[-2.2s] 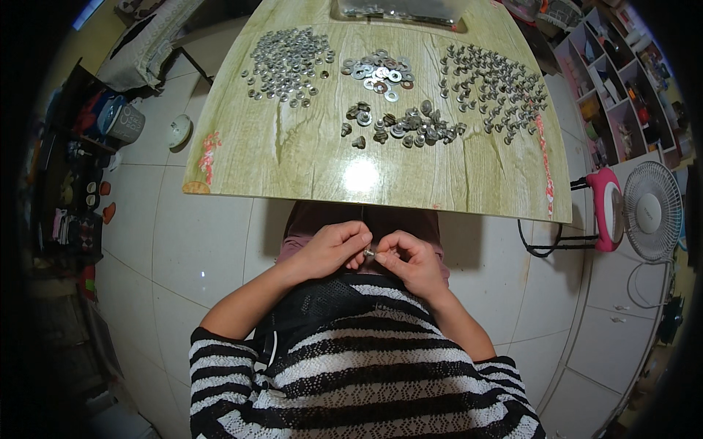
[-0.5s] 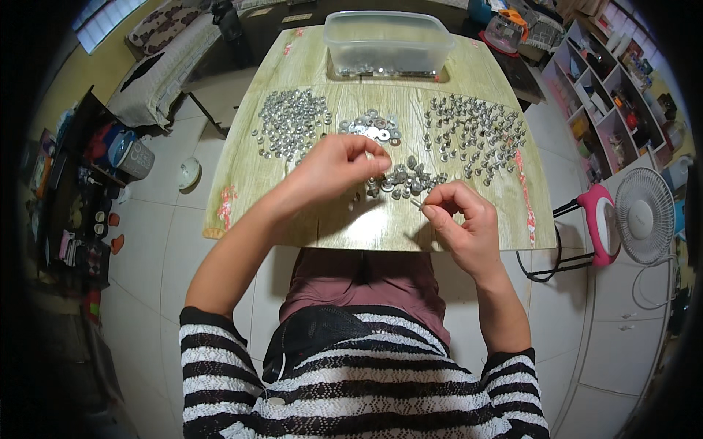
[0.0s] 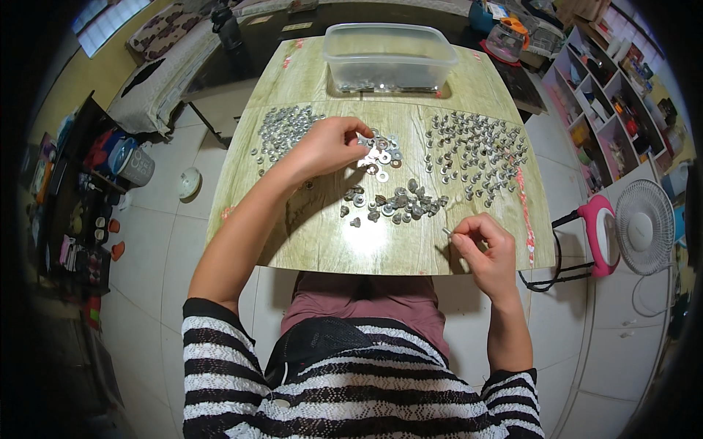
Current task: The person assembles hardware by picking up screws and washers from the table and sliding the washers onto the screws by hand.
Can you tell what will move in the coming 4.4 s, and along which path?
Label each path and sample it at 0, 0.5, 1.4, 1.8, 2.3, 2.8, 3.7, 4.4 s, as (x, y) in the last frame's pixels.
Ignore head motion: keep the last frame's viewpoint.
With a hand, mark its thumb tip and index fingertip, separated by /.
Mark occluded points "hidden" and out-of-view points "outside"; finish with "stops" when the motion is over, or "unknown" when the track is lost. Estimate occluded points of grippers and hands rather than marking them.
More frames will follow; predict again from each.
small silver screw: (448, 233) (504, 220) (500, 205) stops
screw with washer and nut: (443, 201) (443, 201) (443, 201) (443, 201) (435, 217) (396, 227) (399, 238) (397, 229)
left hand: (366, 151)/(365, 139) (296, 197)/(301, 188) (299, 196)/(302, 186) (310, 203)/(314, 192) (358, 237)/(365, 222) (392, 235)/(397, 220) (391, 242)/(396, 226) (389, 234)/(393, 219)
right hand: (456, 237)/(459, 235) (510, 224)/(514, 224) (507, 210)/(509, 213) (471, 211)/(475, 202) (436, 221)/(442, 210) (406, 234)/(407, 220) (406, 237)/(406, 231) (403, 228)/(403, 223)

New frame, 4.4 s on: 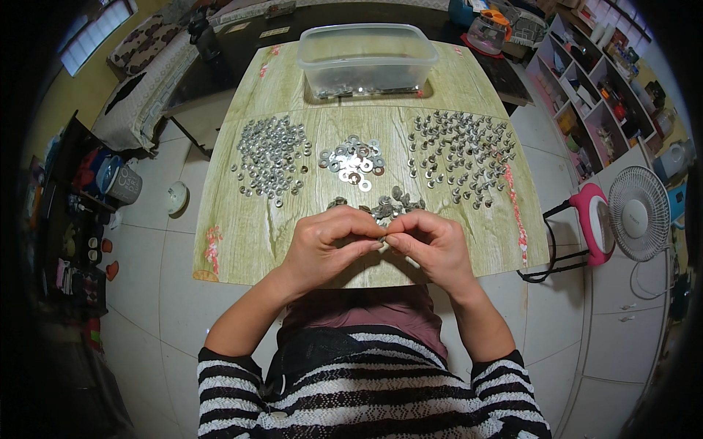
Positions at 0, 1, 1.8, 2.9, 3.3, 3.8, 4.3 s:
screw with washer and nut: (383, 239) (382, 233) (386, 212) (372, 281) (372, 278) (392, 218) (384, 215)
left hand: (376, 245)/(379, 230) (374, 243)/(373, 231) (378, 214)/(378, 208) (364, 193)/(372, 188) (362, 194)/(370, 189) (387, 228)/(394, 206) (374, 219)/(383, 203)
right hand: (390, 239)/(390, 232) (389, 235)/(391, 228) (389, 216)/(390, 212) (393, 283)/(391, 271) (376, 280)/(376, 272) (398, 225)/(400, 209) (393, 213)/(390, 206)

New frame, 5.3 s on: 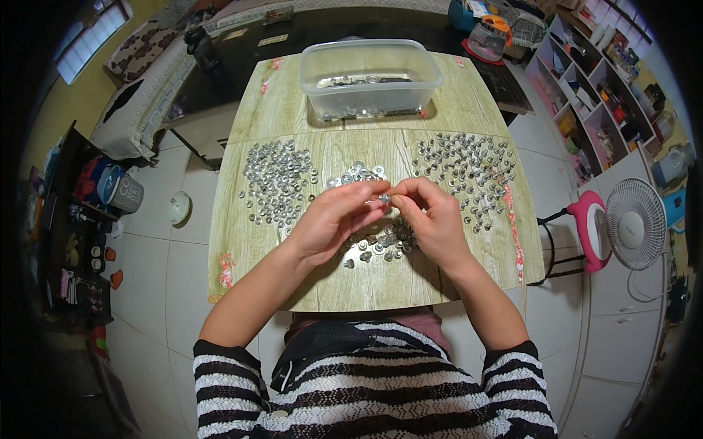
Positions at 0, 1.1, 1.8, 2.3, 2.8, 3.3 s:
screw with washer and nut: (386, 199) (390, 175) (392, 183) (381, 188) (389, 185) (385, 191)
left hand: (367, 187)/(386, 189) (358, 167)/(382, 161) (382, 174)/(388, 165) (380, 166)/(390, 185) (377, 180)/(387, 181) (377, 175)/(381, 184)
right hand: (398, 198)/(399, 195) (404, 174)/(405, 173) (398, 180)/(400, 178) (393, 187)/(396, 183) (395, 185)/(396, 183) (391, 188)/(390, 187)

